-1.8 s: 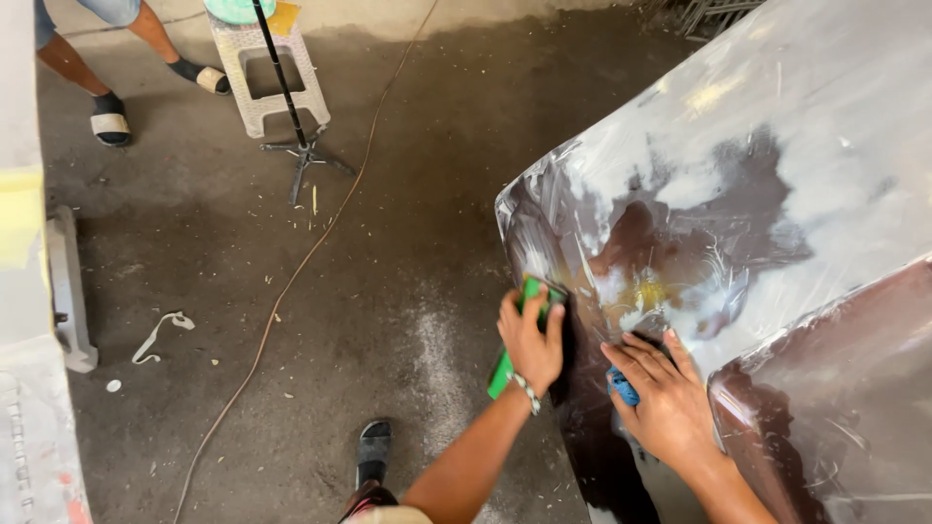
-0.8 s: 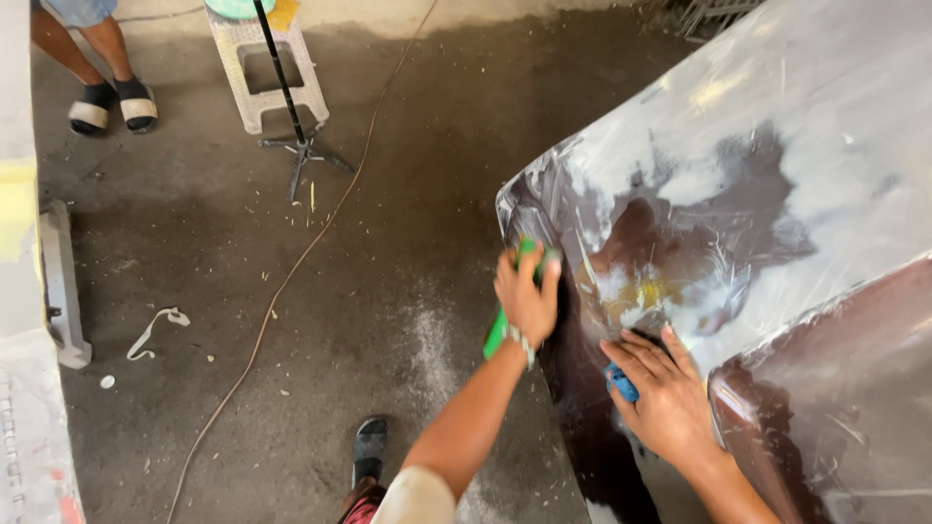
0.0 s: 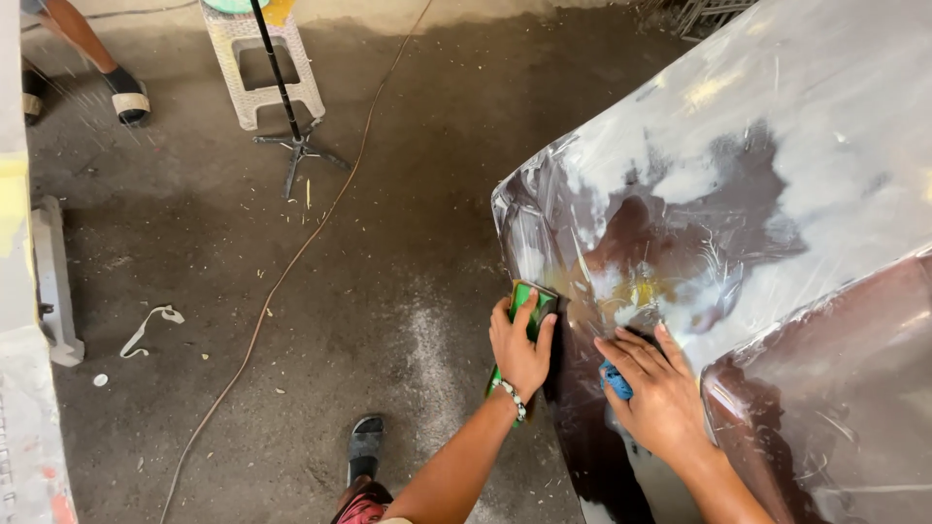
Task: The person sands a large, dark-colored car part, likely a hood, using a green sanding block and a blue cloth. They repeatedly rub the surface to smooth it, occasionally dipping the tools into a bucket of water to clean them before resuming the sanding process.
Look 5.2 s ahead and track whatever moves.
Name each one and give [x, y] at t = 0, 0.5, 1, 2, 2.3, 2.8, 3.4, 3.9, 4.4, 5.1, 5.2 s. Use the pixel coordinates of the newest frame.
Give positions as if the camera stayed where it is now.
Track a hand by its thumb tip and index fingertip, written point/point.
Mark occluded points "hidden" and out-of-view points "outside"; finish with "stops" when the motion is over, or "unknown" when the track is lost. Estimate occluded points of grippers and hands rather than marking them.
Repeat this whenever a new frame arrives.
green sanding block with sandpaper: [521, 344] [521, 334] [515, 328] [494, 290] [469, 333] [450, 326] [586, 360] [585, 337] [581, 338] [590, 336] [589, 339]
blue cloth: [616, 380] [616, 381] [615, 381] [551, 342] [508, 217] [507, 302] [597, 323] [609, 307] stops
left hand: [549, 314]/[531, 288] [543, 299]/[523, 275] [548, 306]/[532, 279] [509, 250]/[493, 231] [483, 289]/[469, 272] [459, 280]/[439, 262] [559, 301]/[562, 278] [551, 300]/[522, 264] [546, 288]/[523, 256] [561, 333]/[543, 290] [560, 325]/[541, 285]
right hand: [608, 375]/[603, 340] [607, 377]/[601, 340] [606, 376]/[600, 341] [557, 349]/[549, 298] [508, 223]/[509, 182] [510, 309]/[490, 274] [570, 338]/[590, 266] [591, 308]/[606, 249] stops

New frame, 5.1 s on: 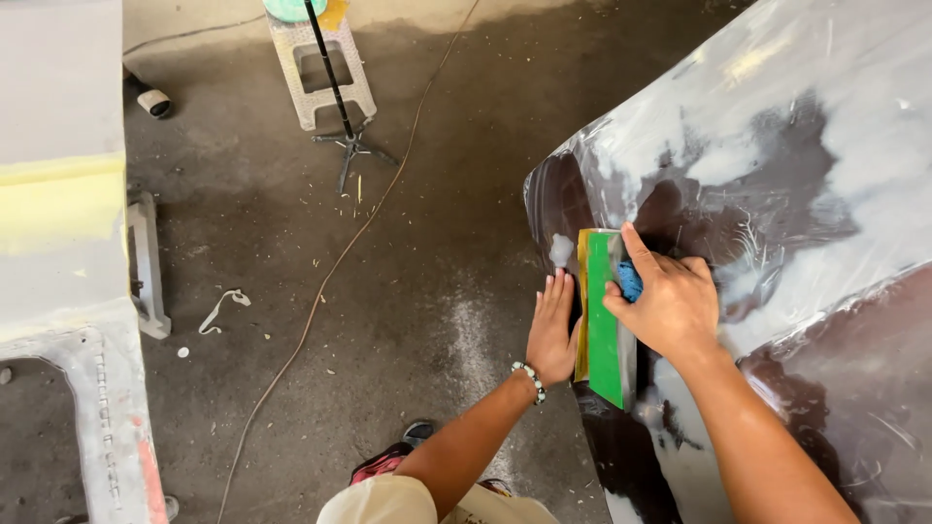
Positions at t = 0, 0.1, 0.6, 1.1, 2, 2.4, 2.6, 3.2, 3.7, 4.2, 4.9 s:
green sanding block with sandpaper: [606, 317] [605, 321] [607, 324] [605, 329] [619, 330] [594, 314] [569, 314] [529, 258] [520, 261] [510, 239] [523, 280]
blue cloth: [629, 281] [627, 284] [628, 285] [628, 288] [645, 291] [642, 286] [643, 287] [611, 274] [586, 300] [575, 288] [573, 284]
left hand: [582, 317]/[565, 275] [581, 309]/[564, 269] [578, 306]/[556, 266] [578, 301]/[551, 264] [623, 309]/[588, 267] [617, 316]/[574, 265] [587, 318]/[559, 274] [555, 234]/[531, 216] [547, 232]/[522, 215] [531, 200]/[512, 180] [552, 267]/[538, 238]
right hand: [613, 286]/[630, 226] [611, 289]/[627, 228] [613, 292]/[628, 232] [611, 296]/[628, 234] [625, 297]/[647, 235] [629, 277]/[638, 241] [631, 271]/[640, 241] [584, 275]/[601, 239] [587, 310]/[588, 285] [574, 294]/[569, 269] [573, 285]/[571, 260]

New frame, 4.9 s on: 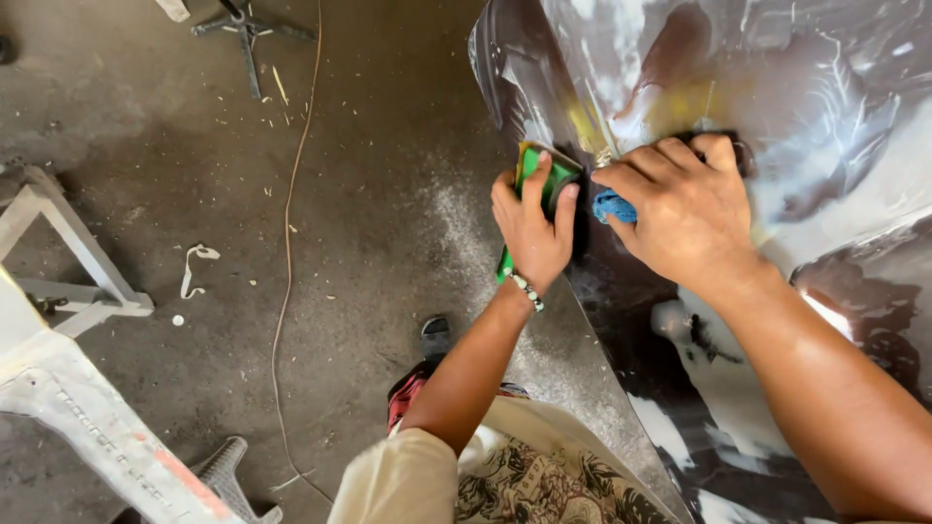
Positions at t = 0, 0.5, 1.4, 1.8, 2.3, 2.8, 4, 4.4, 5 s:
green sanding block with sandpaper: [534, 210] [533, 205] [534, 205] [532, 225] [507, 176] [493, 162] [510, 192] [512, 209] [501, 193]
left hand: [570, 181]/[541, 145] [570, 184]/[545, 151] [571, 181]/[548, 146] [570, 190]/[547, 156] [538, 134]/[507, 103] [524, 117]/[493, 94] [531, 147]/[493, 127] [526, 151]/[490, 132] [519, 146]/[485, 127]

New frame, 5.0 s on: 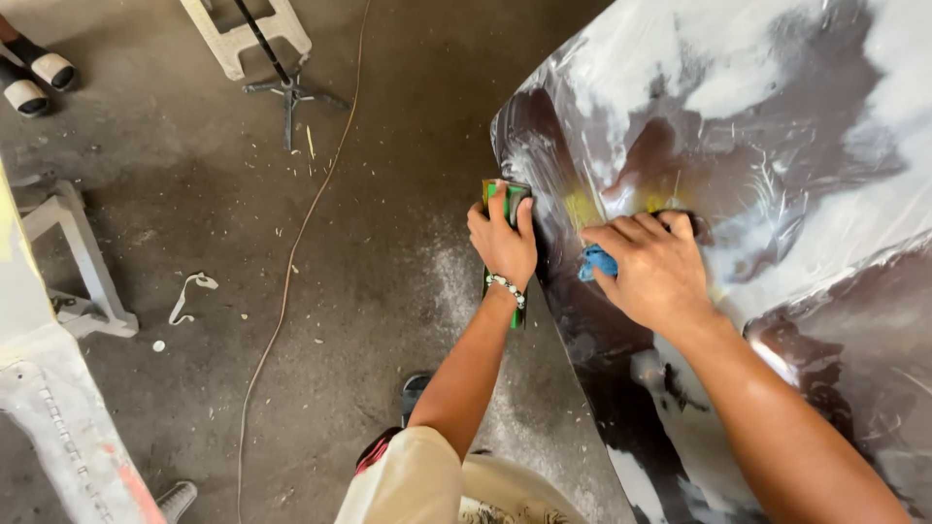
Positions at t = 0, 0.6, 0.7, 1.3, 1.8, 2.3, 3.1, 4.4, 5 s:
green sanding block with sandpaper: [507, 250] [510, 267] [499, 233] [524, 278] [517, 251] [508, 219] [509, 214] [505, 210] [524, 340]
blue cloth: [597, 262] [598, 267] [599, 261] [595, 264] [594, 269] [593, 264] [590, 260] [590, 264] [588, 307]
left hand: [528, 212]/[500, 192] [540, 226]/[514, 200] [518, 193]/[492, 173] [551, 241]/[525, 212] [549, 205]/[522, 180] [533, 172]/[508, 153] [530, 158]/[501, 137] [530, 159]/[503, 139] [547, 295]/[522, 270]
right hand: [594, 268]/[588, 239] [595, 270]/[589, 239] [593, 267]/[586, 238] [595, 272]/[586, 238] [592, 268]/[583, 240] [588, 266]/[583, 240] [588, 270]/[580, 238] [587, 269]/[580, 240] [589, 320]/[568, 266]

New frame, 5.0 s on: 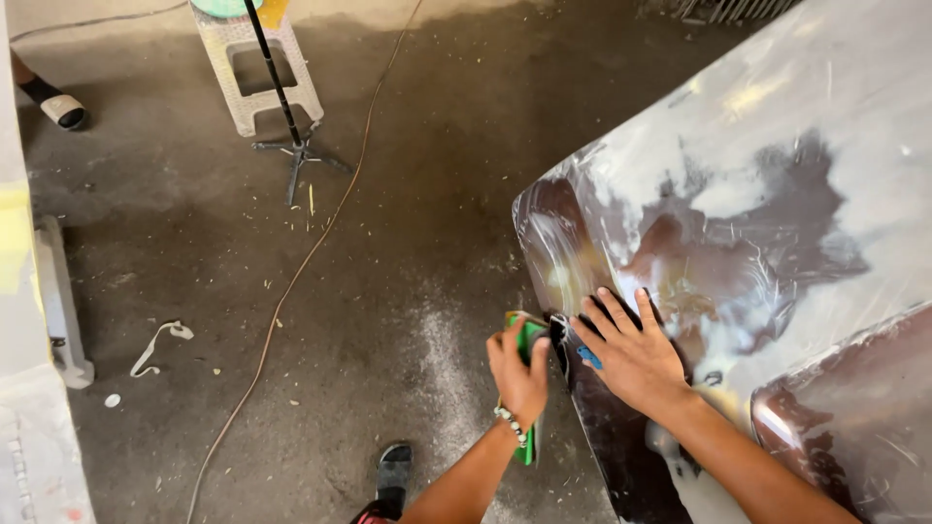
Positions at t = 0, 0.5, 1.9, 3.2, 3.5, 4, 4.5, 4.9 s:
green sanding block with sandpaper: [526, 386] [471, 420] outside [540, 430] outside outside outside [592, 455]
blue cloth: [590, 357] [542, 201] outside [548, 337] [614, 466] outside [726, 474] [610, 275]
left hand: [549, 344]/[526, 318] [478, 364]/[455, 343] [580, 518]/[559, 477] [546, 366]/[532, 347] [599, 479]/[582, 444] outside outside/[670, 476] [593, 390]/[574, 366]
right hand: [590, 369]/[573, 316] [554, 201]/[539, 174] outside [558, 339]/[538, 303] [624, 465]/[607, 419] outside [715, 468]/[722, 457] [610, 279]/[613, 266]

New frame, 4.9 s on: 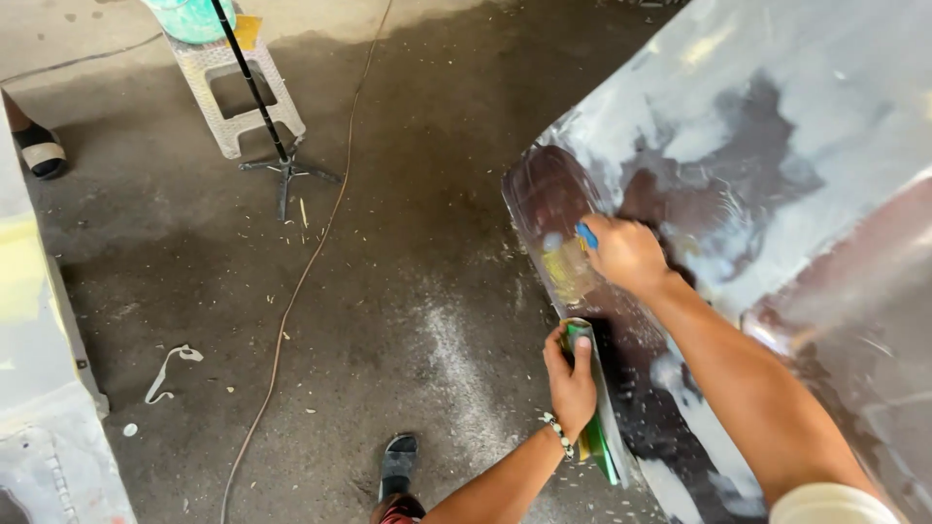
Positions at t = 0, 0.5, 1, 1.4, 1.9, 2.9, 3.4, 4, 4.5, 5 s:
green sanding block with sandpaper: [590, 399] [556, 309] [636, 330] [633, 336] [634, 330] [528, 288] [532, 292] [511, 244] [504, 235] [499, 225]
blue cloth: [587, 234] [577, 250] [677, 317] [673, 322] [675, 318] [652, 218] [638, 217] [631, 220] stops
left hand: [583, 340]/[565, 324] [536, 257]/[517, 252] [611, 292]/[582, 256] [594, 307]/[561, 267] [579, 305]/[555, 274] [558, 265]/[533, 241] [552, 259]/[528, 238] [531, 206]/[506, 188] [527, 205]/[501, 188] [530, 209]/[513, 184]
right hand: [588, 238]/[588, 227] [556, 277]/[559, 233] [648, 322]/[670, 292] [645, 326]/[665, 295] [649, 322]/[672, 293] [634, 209]/[640, 188] [629, 210]/[634, 189] [623, 217]/[627, 194] [621, 213]/[626, 190] [622, 214]/[627, 186]

